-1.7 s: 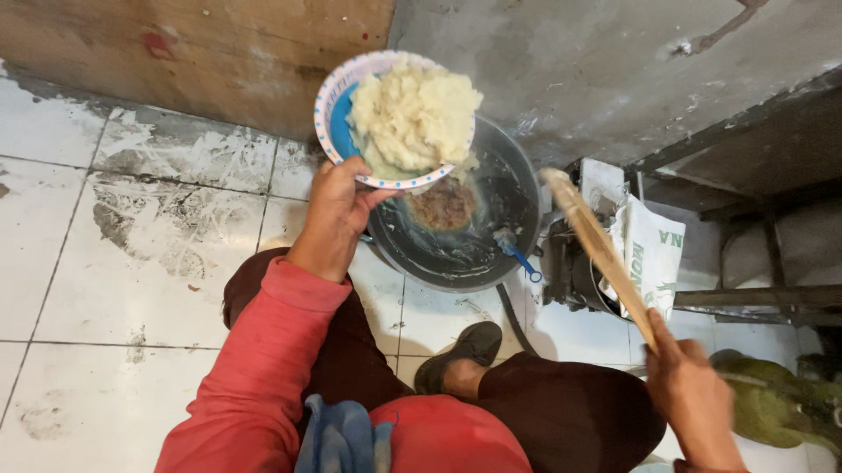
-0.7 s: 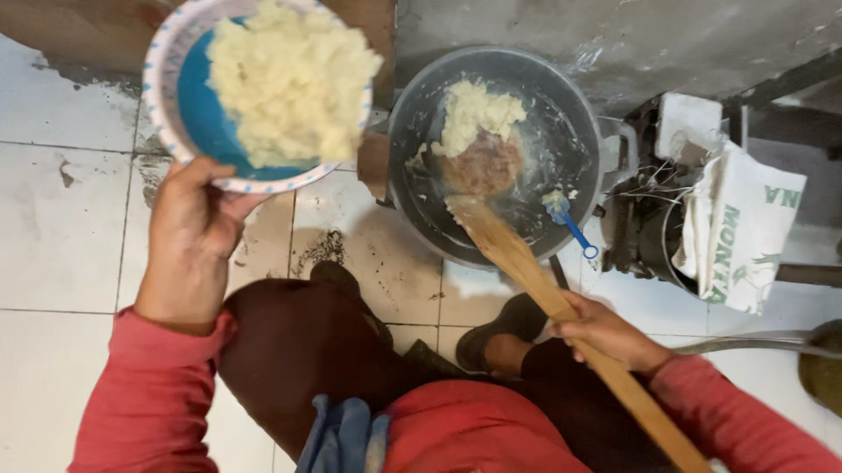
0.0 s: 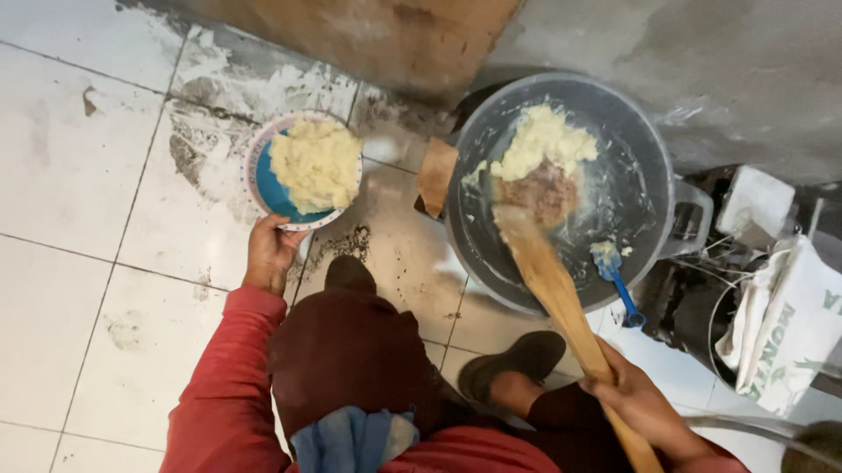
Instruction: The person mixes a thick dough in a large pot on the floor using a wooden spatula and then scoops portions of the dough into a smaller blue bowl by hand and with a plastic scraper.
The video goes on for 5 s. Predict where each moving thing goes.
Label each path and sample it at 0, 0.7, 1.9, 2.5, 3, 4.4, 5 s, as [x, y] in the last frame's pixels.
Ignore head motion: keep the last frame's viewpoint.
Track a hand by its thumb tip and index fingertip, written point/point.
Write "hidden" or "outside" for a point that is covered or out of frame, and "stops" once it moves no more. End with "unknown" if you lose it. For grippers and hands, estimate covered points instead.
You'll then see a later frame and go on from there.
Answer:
blue bowl with patterned white rim: [304, 171] [308, 135] [544, 193] [567, 207] [553, 200] [544, 212] [537, 197]
long wooden spatula: [592, 361] [554, 365] stops
blue plastic scraper: [617, 281] [647, 285] [624, 296] [704, 237] [708, 270] [650, 264] [616, 255]
left hand: [282, 218]/[287, 206] [263, 212]/[273, 185] [497, 235]/[503, 200] [503, 246]/[521, 221] [485, 248]/[502, 217] [483, 245]/[489, 221] [487, 246]/[496, 212]
right hand: [583, 385]/[584, 337] [645, 293]/[649, 286] [626, 294]/[624, 288] [721, 259]/[733, 250] [756, 292]/[739, 281] [647, 262]/[659, 258] [656, 268]/[650, 251]

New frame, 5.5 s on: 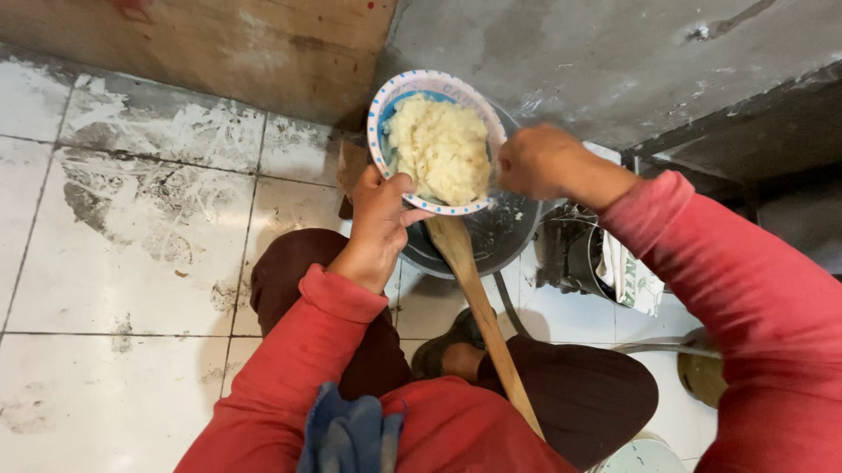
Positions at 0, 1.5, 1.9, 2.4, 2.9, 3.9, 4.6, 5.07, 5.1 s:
blue bowl with patterned white rim: [437, 142] [401, 121] [399, 120] [372, 96] [208, 130] [310, 198] stops
blue plastic scraper: hidden [488, 80] [468, 130] [522, 92] [518, 194] [505, 234] [566, 263] [542, 215] [537, 213]
left hand: [411, 178]/[410, 160] [383, 166]/[377, 139] [379, 168]/[378, 147] [347, 145]/[346, 117] [206, 196]/[189, 171] [206, 235]/[214, 232] [433, 246]/[424, 237] [477, 327]/[497, 318] [482, 330]/[502, 322]
right hand: [506, 179]/[514, 176] [536, 110]/[531, 107] [511, 142]/[502, 135] [545, 115]/[539, 110] [529, 211]/[526, 206] [515, 251]/[510, 245] [569, 280]/[563, 276] [551, 224]/[556, 223] [547, 220]/[552, 220]

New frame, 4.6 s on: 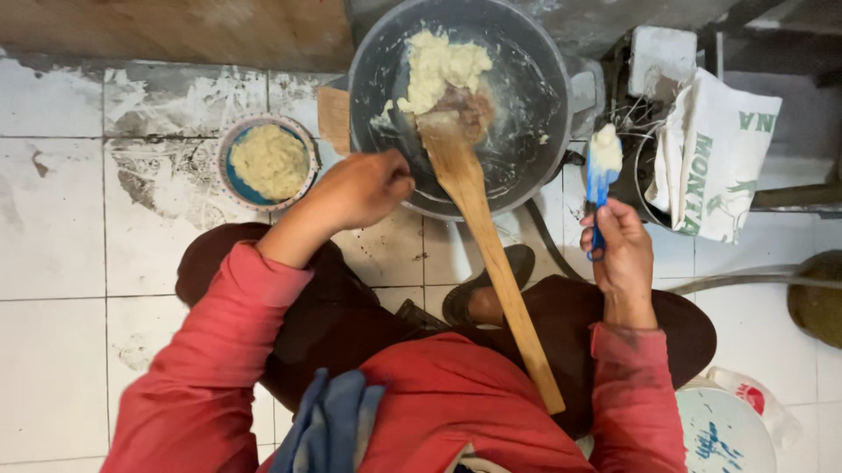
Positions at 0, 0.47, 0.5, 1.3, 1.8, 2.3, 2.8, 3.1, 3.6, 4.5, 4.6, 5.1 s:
long wooden spatula: [495, 260] [497, 244] [497, 241] [315, 21] [201, 83] [171, 95] [150, 86] [151, 82] [158, 72] [174, 85] [168, 80] [138, 67]
blue plastic scraper: [600, 188] [574, 129] [568, 126] [572, 103] [526, 150] [497, 129] [457, 110] [457, 135] [454, 130] [487, 124] [497, 114] [587, 16]
left hand: [406, 192]/[401, 183] [494, 272]/[517, 260] [500, 275]/[523, 265] [373, 26]/[366, 27] [165, 37]/[179, 46] [28, 47]/[98, 33] outside/[84, 42] [4, 49]/[89, 27] [36, 44]/outside [3, 64]/outside [6, 57]/outside outside
right hand: [603, 209]/[597, 205] [586, 138]/[594, 136] [581, 134]/[590, 132] [584, 120]/[586, 120] [533, 169]/[532, 167] [492, 149]/[497, 139] [463, 152]/[465, 135] [466, 176]/[466, 164] [466, 163]/[471, 155] [492, 150]/[495, 144] [500, 144]/[503, 139] [573, 73]/[578, 62]

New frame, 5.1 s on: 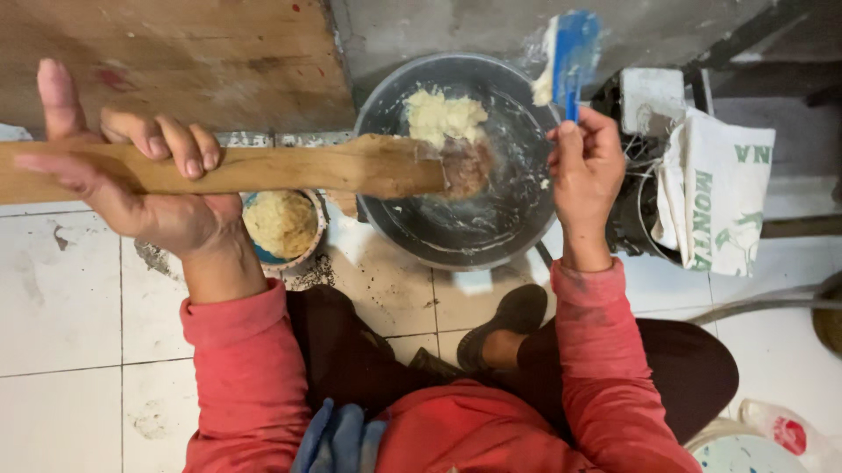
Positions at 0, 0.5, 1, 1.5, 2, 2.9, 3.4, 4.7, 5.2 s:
long wooden spatula: [178, 171] [153, 187] [174, 186] [187, 179] [213, 171] [203, 178] [225, 182] [230, 181] [222, 182]
blue plastic scraper: [571, 81] [484, 124] [486, 135] [516, 166] [524, 147] [494, 155] [481, 149] [481, 163] [488, 154]
left hand: [41, 182]/[68, 96] [30, 210]/[32, 118] [57, 196]/[60, 114] [83, 186]/[86, 117] [104, 181]/[116, 101] [72, 185]/[100, 109] [168, 196]/[217, 106] [156, 195]/[201, 99] [139, 198]/[187, 101]
right hand: [565, 130]/[568, 120] [489, 150]/[492, 150] [492, 154]/[492, 156] [523, 180]/[528, 182] [532, 172]/[536, 174] [499, 177]/[502, 176] [493, 164]/[491, 165] [496, 185]/[498, 178] [499, 175]/[496, 175]

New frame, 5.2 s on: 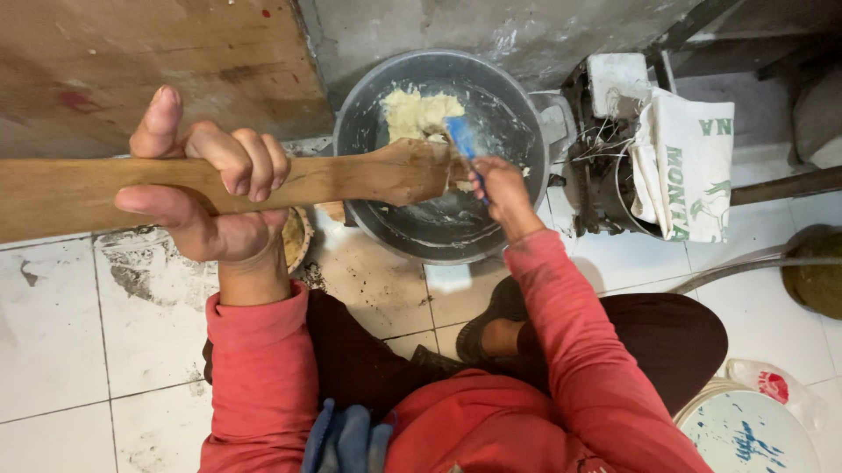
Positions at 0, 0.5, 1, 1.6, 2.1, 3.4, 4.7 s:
long wooden spatula: [210, 187] [207, 174] [251, 131] [185, 170] [167, 161] [160, 160] [200, 169]
blue plastic scraper: [466, 145] [481, 195] [490, 191] [455, 166] [464, 159] [460, 154] [449, 152]
left hand: [126, 209]/[168, 105] [160, 191]/[197, 97] [240, 98]/[188, 82] [151, 130]/[141, 138] [99, 137]/[113, 128] [68, 132]/[46, 118] [182, 136]/[160, 134]
right hand: [479, 164]/[475, 165] [494, 213]/[493, 213] [500, 216]/[504, 211] [465, 191]/[467, 182] [476, 182]/[479, 177] [474, 179]/[478, 173] [462, 167]/[465, 172]

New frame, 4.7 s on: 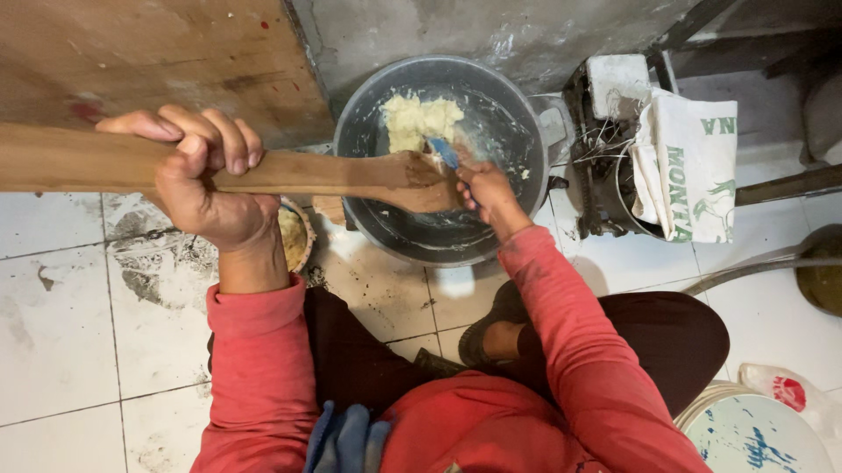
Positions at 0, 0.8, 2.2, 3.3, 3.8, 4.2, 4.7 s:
long wooden spatula: [204, 168] [211, 166] [198, 175] [177, 191] [170, 202] [178, 209] [163, 196]
blue plastic scraper: [447, 155] [439, 164] [457, 154] [440, 146] [471, 142] [441, 152] [468, 146]
left hand: [188, 137]/[167, 135] [177, 135]/[155, 134] [160, 144]/[139, 145] [92, 199]/[126, 154] [82, 217]/[134, 175] [102, 238]/[160, 185] [70, 203]/[112, 165]
right hand: [461, 170]/[463, 174] [458, 195]/[461, 187] [470, 170]/[471, 178] [463, 162]/[461, 152] [487, 155]/[491, 152] [464, 164]/[466, 159] [488, 162]/[490, 161]

